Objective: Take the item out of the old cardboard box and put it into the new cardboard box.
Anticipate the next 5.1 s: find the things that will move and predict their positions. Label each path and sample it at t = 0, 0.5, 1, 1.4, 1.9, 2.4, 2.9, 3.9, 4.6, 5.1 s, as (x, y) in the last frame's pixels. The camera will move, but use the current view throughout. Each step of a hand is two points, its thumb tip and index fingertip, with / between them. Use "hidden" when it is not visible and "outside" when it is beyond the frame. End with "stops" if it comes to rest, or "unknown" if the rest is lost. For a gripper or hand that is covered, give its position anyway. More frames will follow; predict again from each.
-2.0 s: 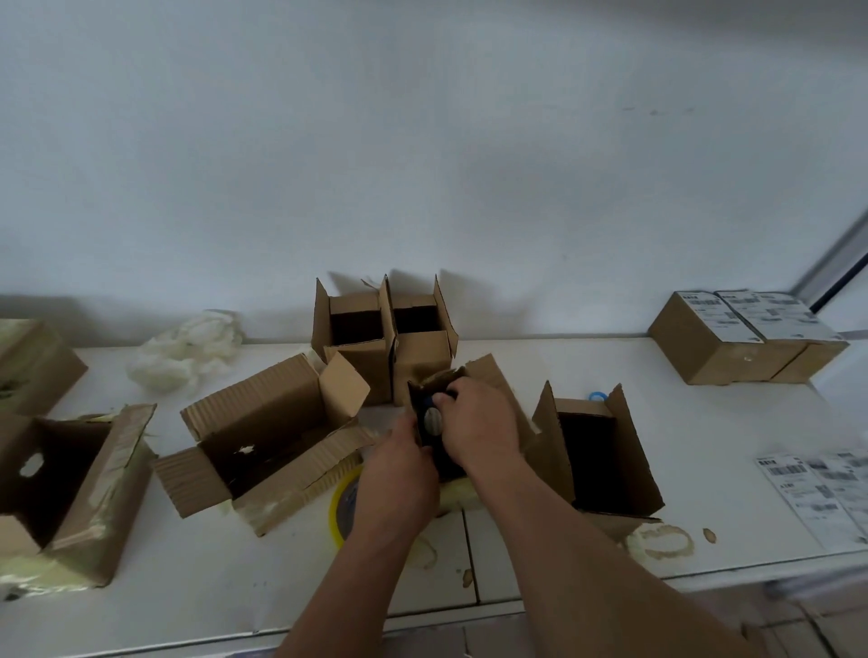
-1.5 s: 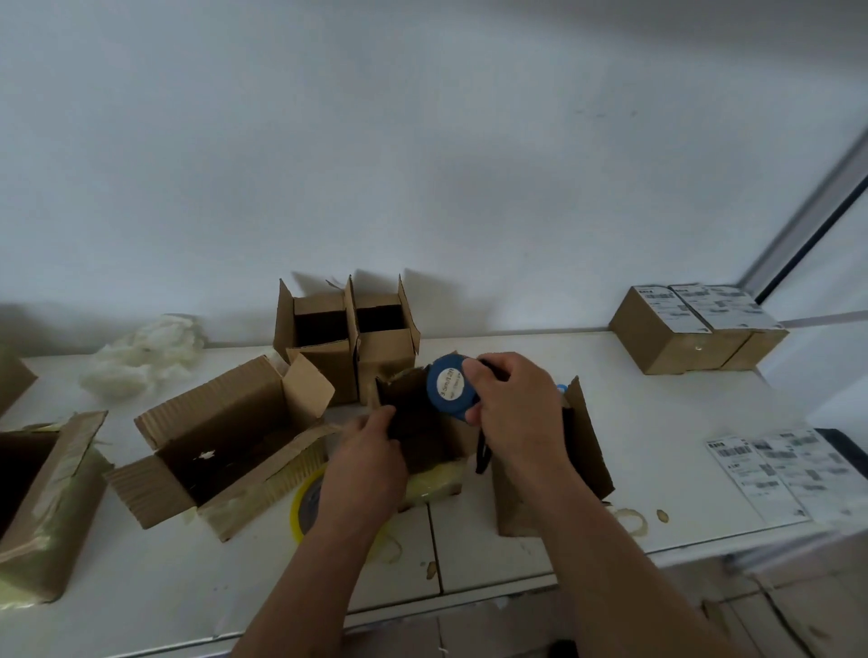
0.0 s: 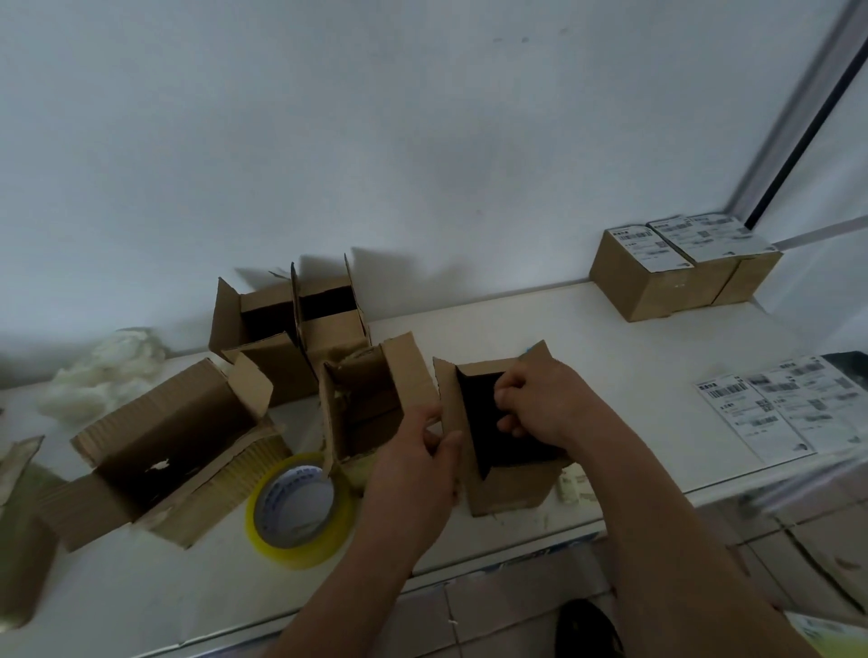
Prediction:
new plain cardboard box: (499, 441) (521, 422) stops
long empty cardboard box: (170, 454) (170, 454) (182, 439) (174, 451) (172, 438) (137, 420) (118, 396) outside outside outside
left hand: (457, 422)/(451, 401) (328, 429)/(332, 430) (156, 491)/(167, 510) (38, 486)/(56, 496) outside outside outside outside outside outside
right hand: (504, 398)/(495, 400) (341, 372)/(340, 387) (230, 396)/(258, 435) (224, 434)/(234, 450) (211, 449)/(220, 453) (154, 484)/(124, 495) (97, 474)/(88, 484) outside outside outside

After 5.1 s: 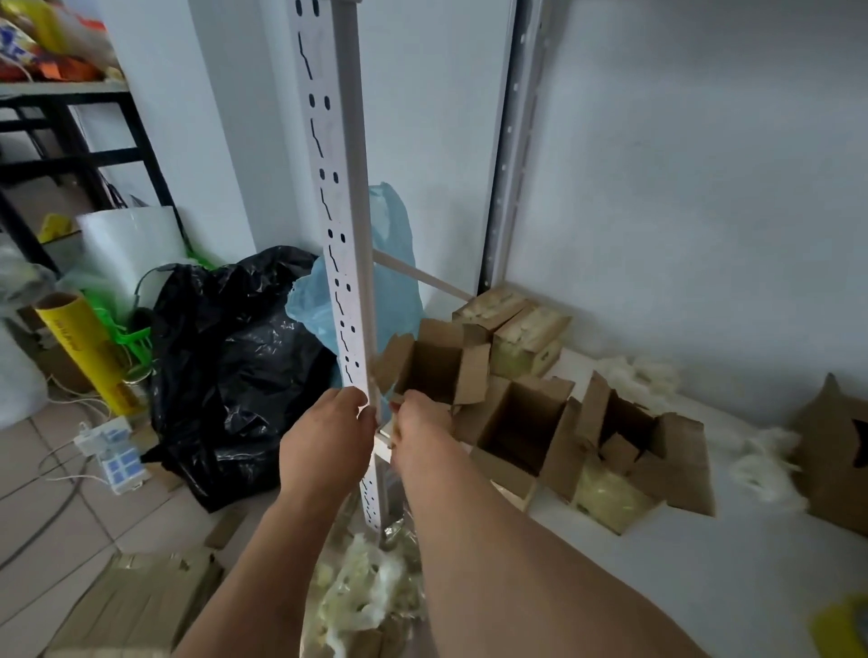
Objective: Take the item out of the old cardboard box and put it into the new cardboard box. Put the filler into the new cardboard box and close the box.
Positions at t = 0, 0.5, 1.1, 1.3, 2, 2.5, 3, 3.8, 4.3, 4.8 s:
wad of white filler: (766, 468) (766, 468) (775, 457) (778, 454) (847, 499) outside outside outside outside hidden
left hand: (364, 400)/(364, 408) (418, 388)/(417, 394) (793, 481)/(771, 474) (779, 505)/(749, 488) (775, 486)/(749, 476) outside outside outside outside outside
right hand: (407, 394)/(409, 399) (456, 387)/(448, 404) (773, 446)/(765, 460) (747, 467)/(760, 461) (847, 482)/(854, 505) outside outside outside outside outside

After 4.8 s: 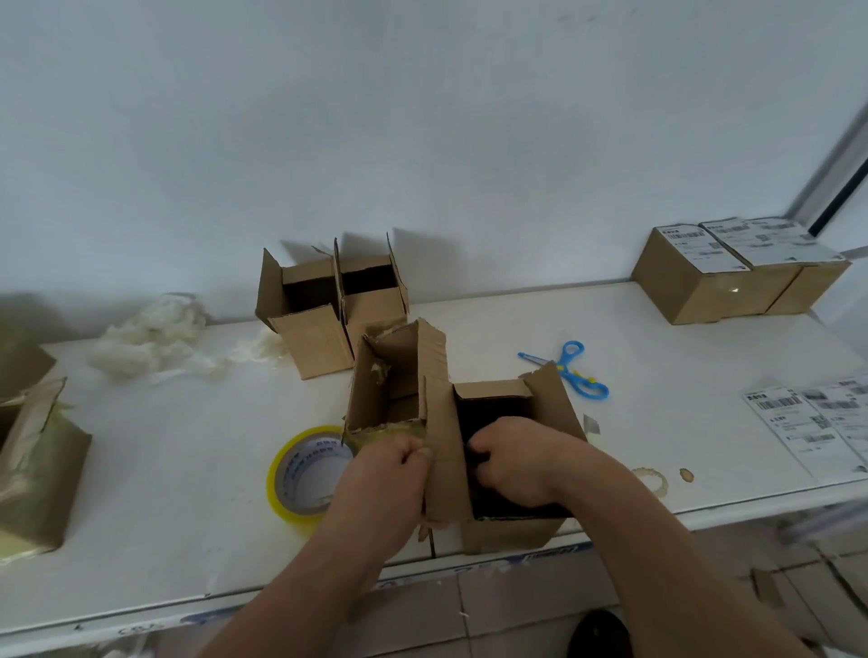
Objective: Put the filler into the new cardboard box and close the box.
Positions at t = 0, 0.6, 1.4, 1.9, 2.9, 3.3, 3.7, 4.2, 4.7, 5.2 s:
new plain cardboard box: (502, 461) (500, 463) (534, 414) (534, 414) (534, 414) (513, 470) (520, 465) (511, 468) (513, 467) (506, 469)
strip of white filler: (203, 366) (203, 366) (203, 366) (186, 368) (294, 367) (509, 446) (518, 446) (484, 469) (488, 466) (479, 463)
left hand: (426, 445)/(445, 467) (424, 444)/(443, 466) (217, 394)/(223, 400) (111, 398)/(131, 405) (182, 377)/(203, 385) (414, 396)/(419, 405) (454, 413)/(449, 438) (438, 411)/(433, 433) (443, 416)/(437, 442) (441, 415)/(437, 440)
right hand: (477, 466)/(472, 471) (487, 456)/(480, 460) (253, 370)/(271, 385) (198, 379)/(200, 350) (283, 344)/(279, 344) (495, 395)/(505, 383) (540, 449)/(546, 443) (512, 471)/(522, 475) (516, 472)/(512, 463) (479, 465)/(505, 475)

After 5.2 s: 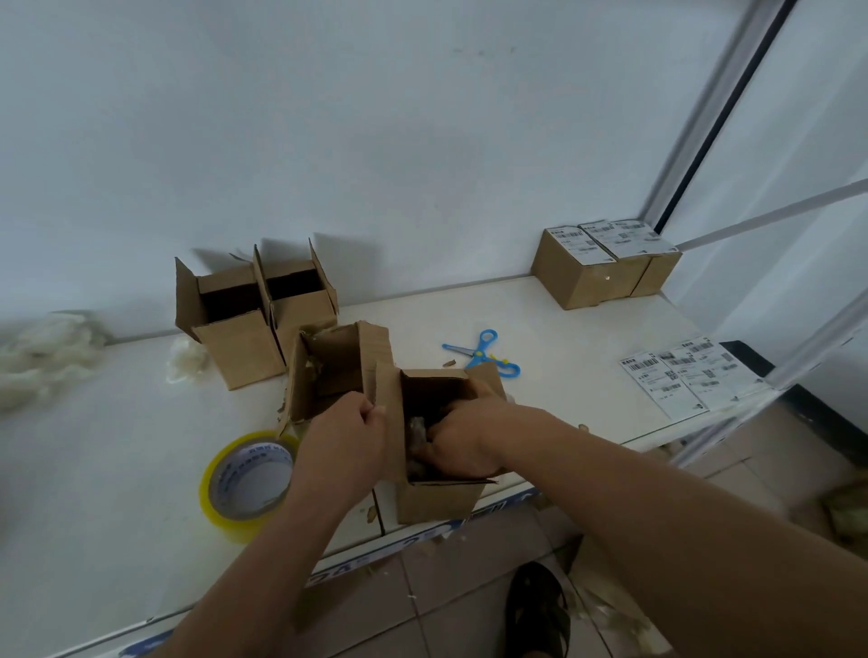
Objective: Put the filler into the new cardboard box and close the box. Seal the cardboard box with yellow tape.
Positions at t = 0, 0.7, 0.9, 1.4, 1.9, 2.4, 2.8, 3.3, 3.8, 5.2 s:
new plain cardboard box: (441, 445) (438, 439) (437, 440) (443, 431) (444, 428) (431, 429) (402, 427) (400, 421) (407, 447) (407, 447)
yellow tape roll: (252, 483) (252, 483) (252, 483) (252, 483) (252, 483) (252, 483) (252, 483) (252, 483) (247, 478) (438, 375)
left hand: (381, 399)/(379, 422) (392, 394)/(391, 416) (390, 395)/(389, 418) (421, 385)/(415, 397) (423, 402)/(424, 388) (413, 405)/(402, 386) (379, 400)/(376, 379) (368, 390)/(376, 396) (293, 499)/(266, 484) (460, 323)/(454, 302)
right hand: (418, 441)/(440, 449) (447, 496)/(436, 389) (444, 473)/(442, 361) (436, 448)/(440, 365) (478, 368)/(471, 347) (435, 394)/(431, 393) (404, 403)/(400, 392) (401, 390)/(409, 374) (432, 369)/(443, 357) (435, 401)/(430, 387)

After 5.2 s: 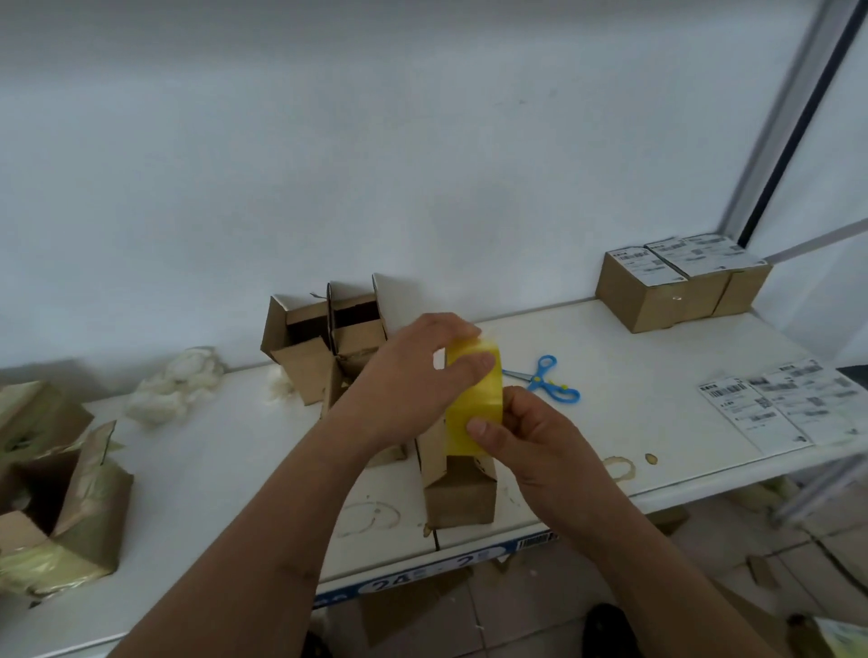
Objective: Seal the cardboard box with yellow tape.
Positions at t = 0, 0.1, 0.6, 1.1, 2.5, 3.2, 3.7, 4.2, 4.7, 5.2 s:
new plain cardboard box: (457, 478) (457, 478) (457, 478) (443, 437) (439, 451) (443, 460) (453, 459) (458, 462) (451, 443) (451, 426)
yellow tape roll: (473, 396) (475, 391) (486, 434) (479, 461) (457, 439) (476, 484) (478, 552) (472, 564) (469, 553) (477, 546)
left hand: (489, 349)/(486, 330) (485, 336)/(488, 333) (452, 309)/(454, 317) (450, 354)/(450, 360) (440, 392)/(431, 396) (484, 383)/(471, 398) (482, 379)/(468, 399) (497, 378)/(472, 392) (490, 473)/(457, 407) (486, 446)/(449, 391)
right hand: (469, 419)/(464, 406) (472, 412)/(469, 402) (477, 391)/(474, 402) (453, 397)/(460, 424) (431, 370)/(447, 398) (462, 420)/(466, 450) (470, 483)/(473, 514) (464, 504)/(464, 527) (458, 508)/(459, 523) (465, 496)/(465, 522)

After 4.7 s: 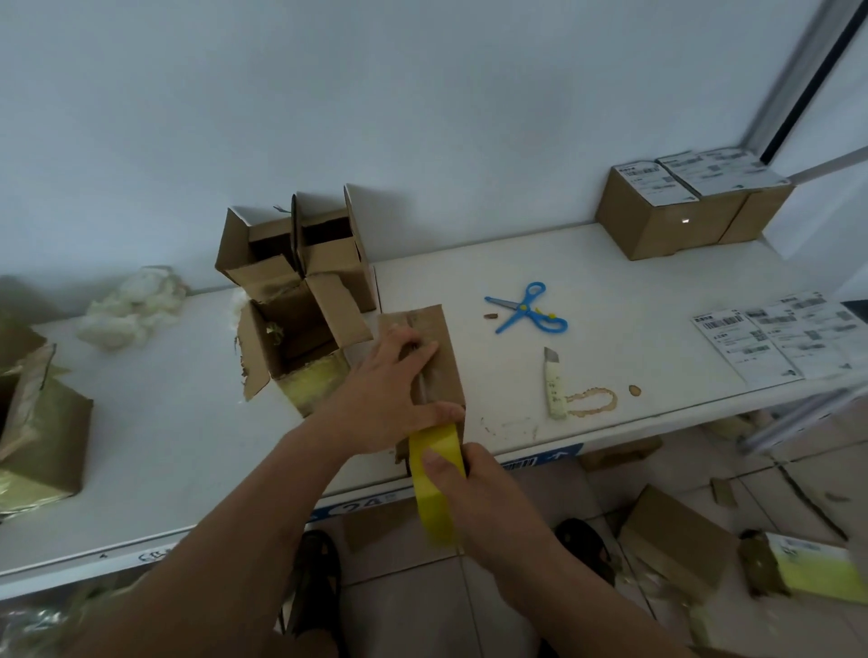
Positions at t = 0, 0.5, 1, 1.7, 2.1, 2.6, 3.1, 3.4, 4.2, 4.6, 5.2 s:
new plain cardboard box: (423, 373) (425, 355) (424, 351) (422, 348) (422, 348) (422, 348) (422, 348) (422, 348) (416, 346) (423, 347) (403, 341)
yellow tape roll: (438, 482) (447, 475) (445, 474) (454, 469) (453, 471) (448, 471) (451, 471) (452, 470) (438, 478) (427, 496) (381, 479)
cream utility knife: (553, 383) (553, 383) (553, 383) (553, 383) (553, 361) (527, 343) (459, 402) (464, 402) (534, 400) stops
left hand: (463, 404)/(432, 335) (460, 376)/(426, 318) (460, 385)/(428, 314) (432, 397)/(414, 431) (440, 417)/(450, 421) (437, 410)/(440, 413) (437, 406)/(439, 407) (438, 405)/(439, 405) (431, 412)/(437, 410) (428, 428)/(434, 428) (364, 402)/(379, 403)
right hand: (426, 440)/(428, 454) (434, 428)/(434, 453) (429, 429)/(431, 453) (427, 421)/(431, 443) (534, 368)/(551, 370) (535, 349)/(538, 369) (462, 389)/(453, 397) (469, 390)/(476, 400) (415, 381)/(412, 339) (420, 391)/(420, 348) (367, 420)/(387, 380)

